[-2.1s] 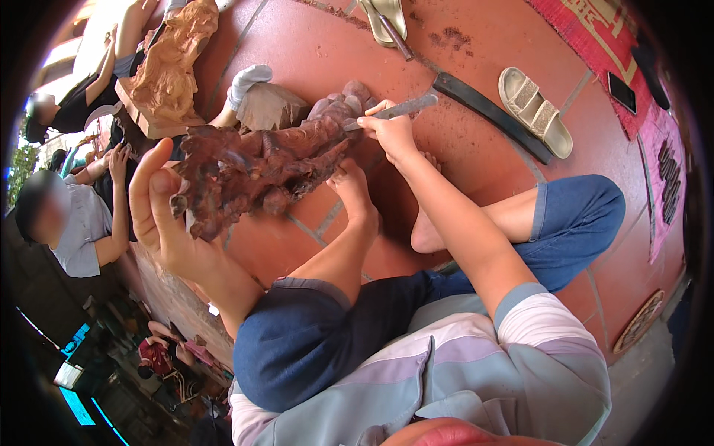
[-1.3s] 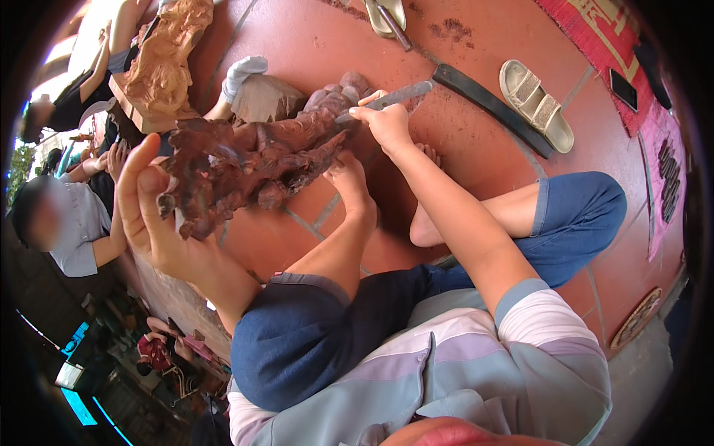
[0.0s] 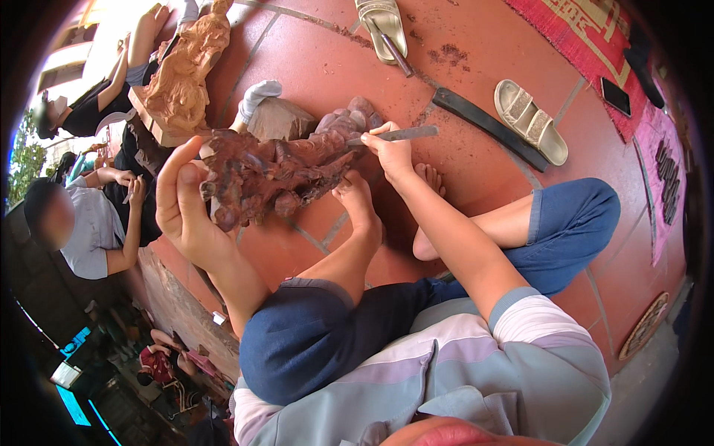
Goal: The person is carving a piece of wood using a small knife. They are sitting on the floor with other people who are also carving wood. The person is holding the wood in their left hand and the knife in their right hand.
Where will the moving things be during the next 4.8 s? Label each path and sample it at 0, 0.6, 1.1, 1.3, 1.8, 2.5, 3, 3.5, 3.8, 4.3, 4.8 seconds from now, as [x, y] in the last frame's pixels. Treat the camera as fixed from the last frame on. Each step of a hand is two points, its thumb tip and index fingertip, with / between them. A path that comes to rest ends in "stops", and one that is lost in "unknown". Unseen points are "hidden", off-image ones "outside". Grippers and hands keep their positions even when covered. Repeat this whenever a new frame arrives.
left hand: [187, 167]/[191, 142] [184, 169]/[190, 143] [179, 168]/[188, 142] [177, 171]/[187, 144] [174, 172]/[183, 145] [171, 172]/[179, 145] [174, 176]/[183, 149] [170, 176]/[181, 149] [172, 175]/[184, 148] [177, 169]/[184, 141] [181, 180]/[182, 152]

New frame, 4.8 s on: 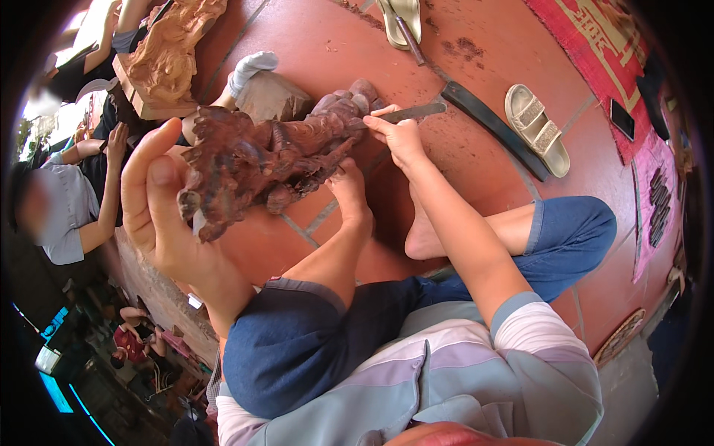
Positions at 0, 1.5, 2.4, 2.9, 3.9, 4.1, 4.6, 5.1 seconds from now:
dark reddish-brown carved wooden statue: [273, 155] [273, 154] [271, 177] [282, 153] [282, 153] [282, 153] [282, 153] [287, 165]
flat steel carving knife: [397, 116] [398, 119] [466, 140] [533, 189] [646, 231] hidden [669, 206] [609, 99]
left hand: [153, 171]/[157, 134] [150, 173]/[152, 132] [174, 129]/[187, 93] [306, 234]/[309, 220] [285, 257]/[293, 249] [261, 257]/[271, 247] [204, 216]/[140, 154] [270, 191]/[233, 118]
right hand: [362, 120]/[369, 117] [364, 121]/[371, 120] [439, 132]/[445, 128] [520, 177]/[522, 172] unknown

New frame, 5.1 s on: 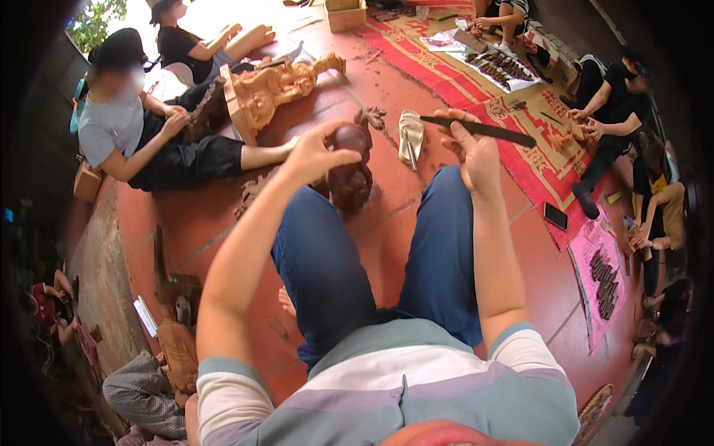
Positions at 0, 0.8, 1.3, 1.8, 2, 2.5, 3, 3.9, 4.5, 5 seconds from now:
dark reddish-brown carved wooden statue: [351, 167] [352, 178] [368, 195] [367, 179] [367, 179] [367, 179] [380, 177] [383, 187] [378, 181] [369, 184]
flat steel carving knife: [479, 129] [461, 143] [449, 148] [410, 194] [392, 217] [433, 235] [440, 185] [464, 169] [479, 158] [454, 169]
left hand: [356, 157]/[352, 127] [365, 166]/[350, 135] [376, 199]/[364, 164] [360, 207]/[352, 177] [353, 188]/[353, 164] [365, 239]/[359, 218] [374, 205]/[370, 174] [372, 187]/[364, 184] [386, 185]/[380, 168] [339, 167]/[371, 151]
right hand: [456, 123]/[452, 112] [460, 129]/[430, 140] [462, 135]/[424, 152] [429, 182]/[390, 223] [412, 204]/[381, 250] [408, 230]/[388, 214] [388, 190]/[392, 181] [377, 192]/[381, 185] [435, 154]/[437, 148] [411, 169]/[417, 163]

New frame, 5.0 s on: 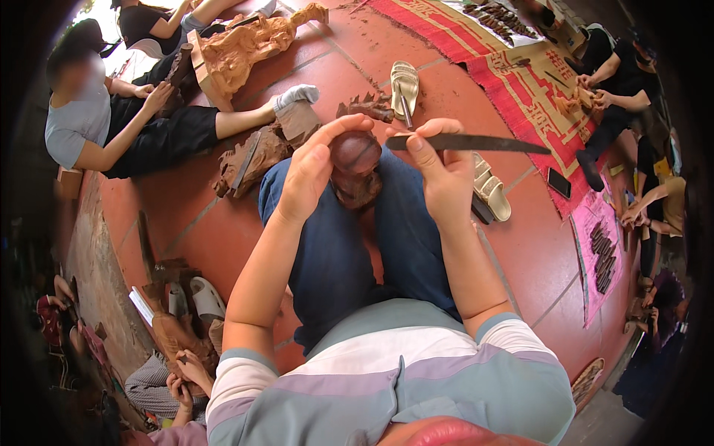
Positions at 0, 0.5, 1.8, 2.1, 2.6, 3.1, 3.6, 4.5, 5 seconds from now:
flat steel carving knife: [466, 143] [437, 177] [468, 184] [448, 191] [427, 199] [438, 212] [426, 195] [422, 185] [435, 193]
left hand: [317, 143]/[357, 117] [297, 126]/[355, 110] [346, 178]/[347, 139] [302, 190]/[325, 200] [324, 167]/[375, 149] [318, 177]/[382, 163] [315, 174]/[382, 159] [314, 175]/[381, 149] [329, 166]/[386, 149]
right hand: [411, 141]/[418, 133] [380, 159]/[384, 154] [444, 175]/[443, 169] [434, 186]/[425, 171] [405, 189]/[406, 172] [412, 202]/[414, 188] [411, 198]/[413, 179] [413, 185]/[415, 177] [419, 181]/[417, 174]

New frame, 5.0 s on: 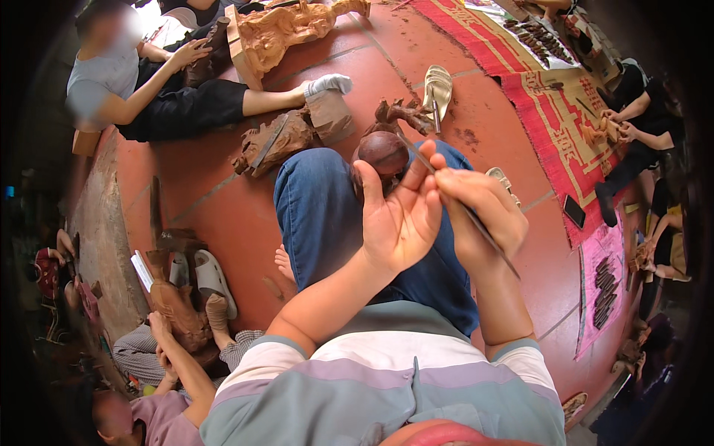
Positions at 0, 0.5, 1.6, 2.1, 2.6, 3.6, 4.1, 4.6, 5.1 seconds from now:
flat steel carving knife: [461, 205] [483, 223] [461, 203] [457, 219] [455, 222] [456, 231] [450, 242] [460, 246] [489, 213]
left hand: [356, 161]/[417, 153] [357, 167]/[418, 163] [341, 168]/[410, 163] [344, 171]/[412, 166] [341, 170]/[410, 163] [340, 174]/[413, 154] [351, 179]/[412, 165] [382, 205]/[417, 187] [391, 225]/[400, 218]
right hand: [447, 191]/[447, 183] [449, 198]/[449, 185] [439, 203]/[445, 186] [438, 213]/[443, 199] [434, 216]/[442, 199] [441, 227]/[445, 203] [436, 235]/[439, 210] [443, 240]/[444, 218] [486, 224]/[492, 213]

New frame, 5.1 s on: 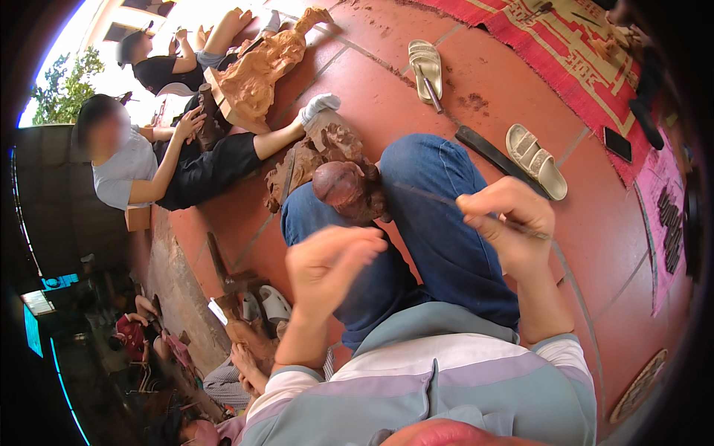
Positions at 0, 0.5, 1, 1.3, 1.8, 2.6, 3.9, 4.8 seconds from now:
dark reddish-brown carved wooden statue: [348, 188] [348, 188] [335, 180] [340, 179] [344, 177] [348, 171] [348, 162] [343, 174]
flat steel carving knife: [463, 206] [478, 201] [421, 209] [422, 203] [434, 208] [434, 214] [427, 194] [433, 210]
left hand: [365, 245]/[373, 236] [278, 166]/[287, 177] [306, 202]/[364, 173] [306, 203]/[358, 168] [311, 203]/[369, 168] [310, 208]/[367, 170] [306, 205]/[368, 159] [300, 217]/[341, 167]
right hand: [465, 219]/[465, 206] [456, 204]/[453, 184] [400, 209]/[390, 194] [400, 203]/[391, 180] [409, 211]/[403, 184] [408, 212]/[397, 189] [399, 198]/[391, 175] [399, 213]/[388, 188]

